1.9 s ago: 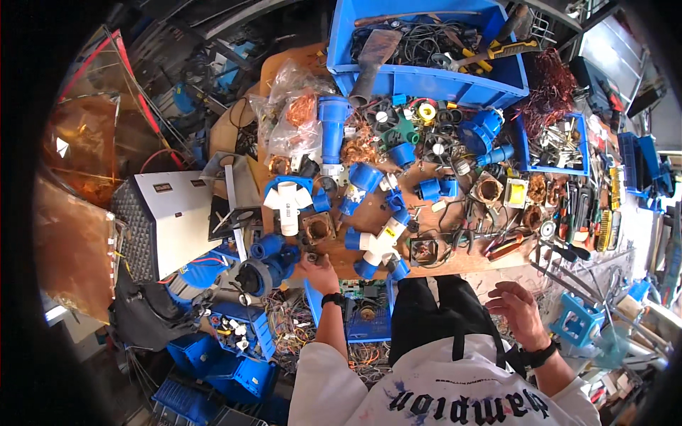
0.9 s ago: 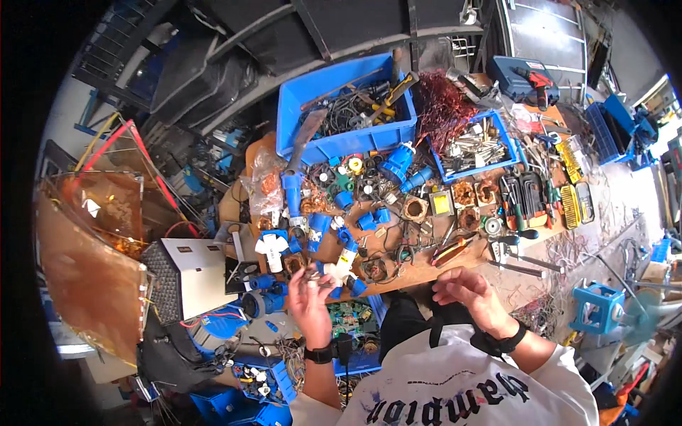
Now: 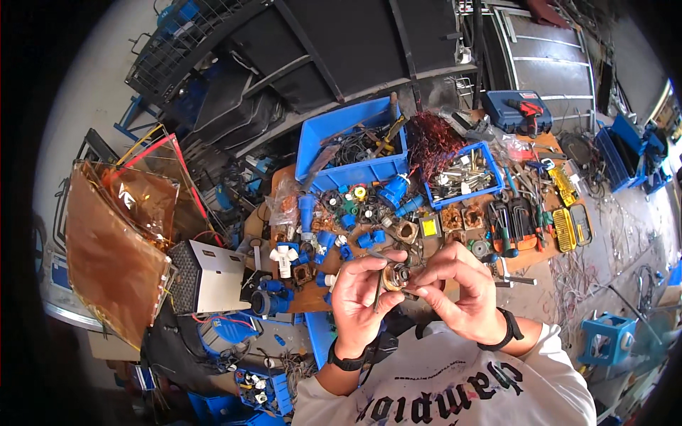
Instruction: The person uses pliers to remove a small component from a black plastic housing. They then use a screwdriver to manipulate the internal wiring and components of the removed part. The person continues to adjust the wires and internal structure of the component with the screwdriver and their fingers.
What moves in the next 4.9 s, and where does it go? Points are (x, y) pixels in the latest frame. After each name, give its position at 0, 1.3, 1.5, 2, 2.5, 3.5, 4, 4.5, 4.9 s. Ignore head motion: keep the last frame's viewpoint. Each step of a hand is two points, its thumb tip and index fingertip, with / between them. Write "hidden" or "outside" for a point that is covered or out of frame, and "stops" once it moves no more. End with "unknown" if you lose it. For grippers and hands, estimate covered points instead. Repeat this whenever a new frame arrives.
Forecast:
small round motor part with brass ring and black bracket: (395, 277) (421, 286) (417, 288) (411, 292) (411, 301) (419, 310) (408, 301) (408, 304) (410, 310)
left hand: (403, 298)/(381, 260) (430, 309)/(405, 277) (425, 307)/(401, 275) (413, 310)/(395, 274) (413, 321)/(392, 288) (428, 327)/(398, 306) (413, 321)/(381, 287) (413, 323)/(377, 287) (418, 325)/(383, 298)
right hand: (417, 292)/(418, 282) (436, 297)/(441, 288) (436, 300)/(441, 291) (438, 299)/(442, 288) (432, 306)/(436, 294) (435, 309)/(439, 299) (436, 305)/(440, 292) (431, 312)/(433, 301) (425, 325)/(425, 313)

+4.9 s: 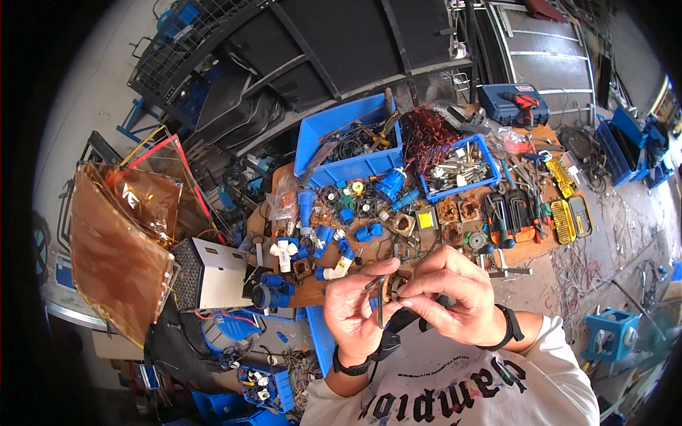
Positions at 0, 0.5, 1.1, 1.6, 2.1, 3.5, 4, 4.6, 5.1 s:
small round motor part with brass ring and black bracket: (391, 289) (399, 292) (403, 289) (393, 292) (394, 300) (391, 299) (377, 298) (413, 271) (416, 276)
left hand: (400, 305)/(365, 277) (416, 312)/(377, 284) (410, 308)/(378, 278) (403, 311)/(372, 271) (373, 304)/(381, 265) (390, 309)/(376, 277) (364, 300)/(359, 269) (402, 277)/(401, 250) (407, 285)/(399, 260)
right hand: (405, 304)/(404, 290) (411, 299)/(417, 291) (420, 293)/(424, 281) (412, 301)/(407, 287) (411, 297)/(406, 288) (407, 306)/(401, 286) (398, 305)/(392, 288) (423, 281)/(425, 264) (431, 287)/(434, 272)

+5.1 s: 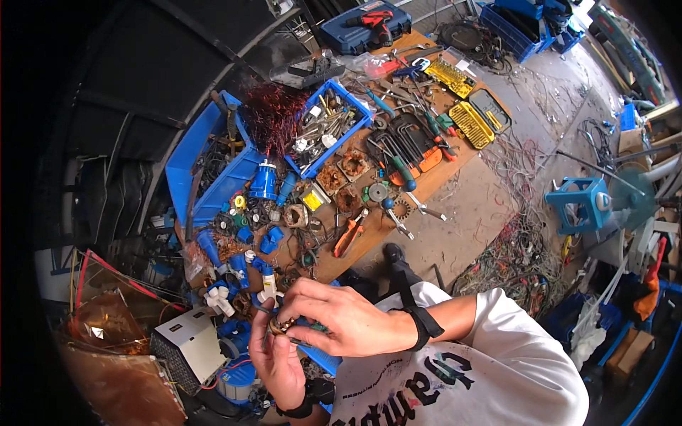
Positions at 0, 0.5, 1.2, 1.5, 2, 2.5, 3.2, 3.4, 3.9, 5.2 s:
small round motor part with brass ring and black bracket: (279, 325) (285, 330) (279, 343) (274, 359) (256, 376) (233, 387) (217, 393) stops
left hand: (277, 338)/(266, 305) (287, 342)/(273, 307) (290, 358)/(266, 317) (290, 371)/(252, 332) (275, 385)/(232, 361) (248, 391)/(218, 380) (230, 392)/(204, 389) stops
right hand: (296, 335)/(289, 320) (303, 342)/(294, 327) (299, 356)/(286, 341) (292, 365)/(277, 349) (269, 373)/(263, 367) (244, 385)/(234, 382) (224, 393)/(215, 390) (222, 393)/(214, 390) (220, 392)/(215, 391) (225, 391)/(220, 387)

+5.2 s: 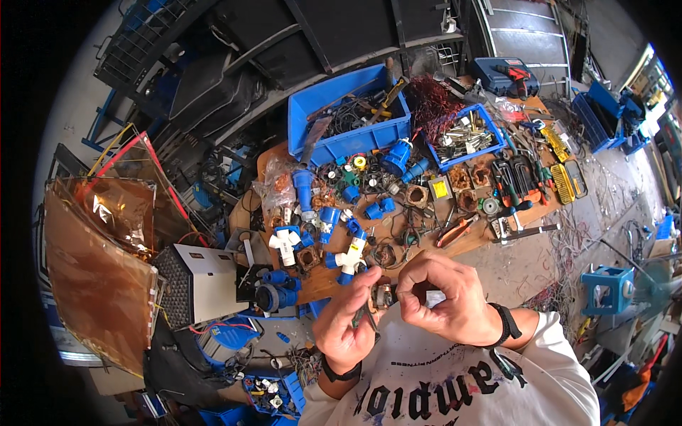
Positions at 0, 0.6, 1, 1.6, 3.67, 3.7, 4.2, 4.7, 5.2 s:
small round motor part with brass ring and black bracket: (382, 296) (380, 303) (379, 304) (378, 307) (358, 301) (358, 301) (356, 307) (362, 304) (367, 307)
left hand: (374, 307)/(365, 288) (384, 316)/(361, 292) (372, 310)/(363, 293) (385, 315)/(368, 298) (365, 324)/(339, 274) (365, 324)/(340, 275) (349, 327)/(346, 278) (362, 320)/(346, 280) (368, 322)/(348, 284)
right hand: (400, 300)/(406, 290) (401, 301)/(402, 294) (400, 303)/(401, 296) (396, 306)/(401, 297) (387, 316)/(387, 307) (387, 315)/(388, 308) (390, 314)/(391, 309) (391, 326)/(390, 322) (392, 316)/(396, 311)

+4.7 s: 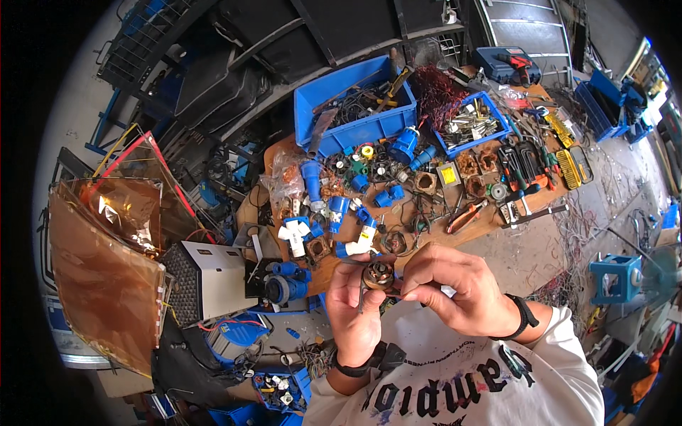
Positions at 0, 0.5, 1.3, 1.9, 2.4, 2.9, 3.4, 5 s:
small round motor part with brass ring and black bracket: (379, 276) (385, 280) (384, 282) (384, 282) (387, 284) (389, 287) (394, 291) (392, 295)
left hand: (380, 293)/(362, 255) (387, 296)/(364, 259) (358, 298)/(381, 248) (371, 306)/(378, 248) (397, 311)/(364, 259) (396, 303)/(374, 270) (391, 298)/(383, 272) (401, 307)/(376, 273)
right hand: (410, 298)/(410, 293) (412, 287)/(416, 281) (418, 284)/(424, 278) (417, 275)/(424, 259) (408, 287)/(409, 274) (412, 285)/(411, 279) (413, 288)/(416, 280) (417, 295)/(407, 283)

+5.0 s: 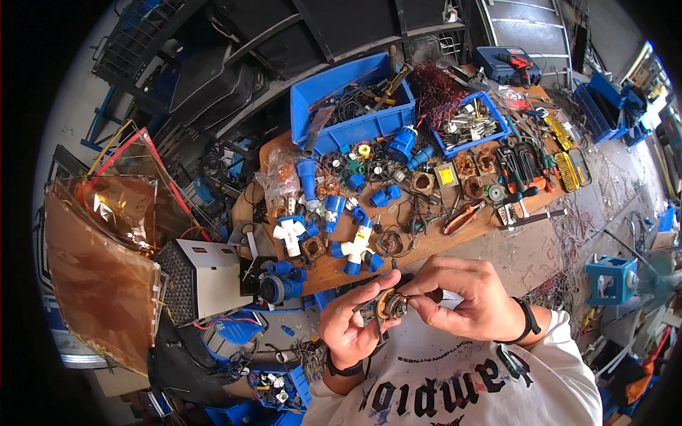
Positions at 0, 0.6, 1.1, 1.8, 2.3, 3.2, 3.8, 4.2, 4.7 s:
small round motor part with brass ring and black bracket: (391, 305) (404, 279) (492, 228) (557, 191) (562, 188) (567, 194) (570, 195) (575, 203) (578, 213)
left hand: (400, 316)/(375, 283) (414, 301)/(382, 254) (504, 256)/(463, 207) (559, 215)/(535, 170) (559, 210)/(545, 164) (566, 215)/(553, 171) (570, 215)/(558, 179) (569, 221)/(561, 193) (574, 231)/(571, 202)
right hand: (416, 305)/(406, 293) (432, 288)/(426, 265) (515, 244)/(517, 219) (570, 200)/(577, 186) (574, 198)/(580, 185) (576, 204)/(584, 187) (579, 207)/(589, 189) (585, 215)/(595, 197) (586, 225)/(594, 208)

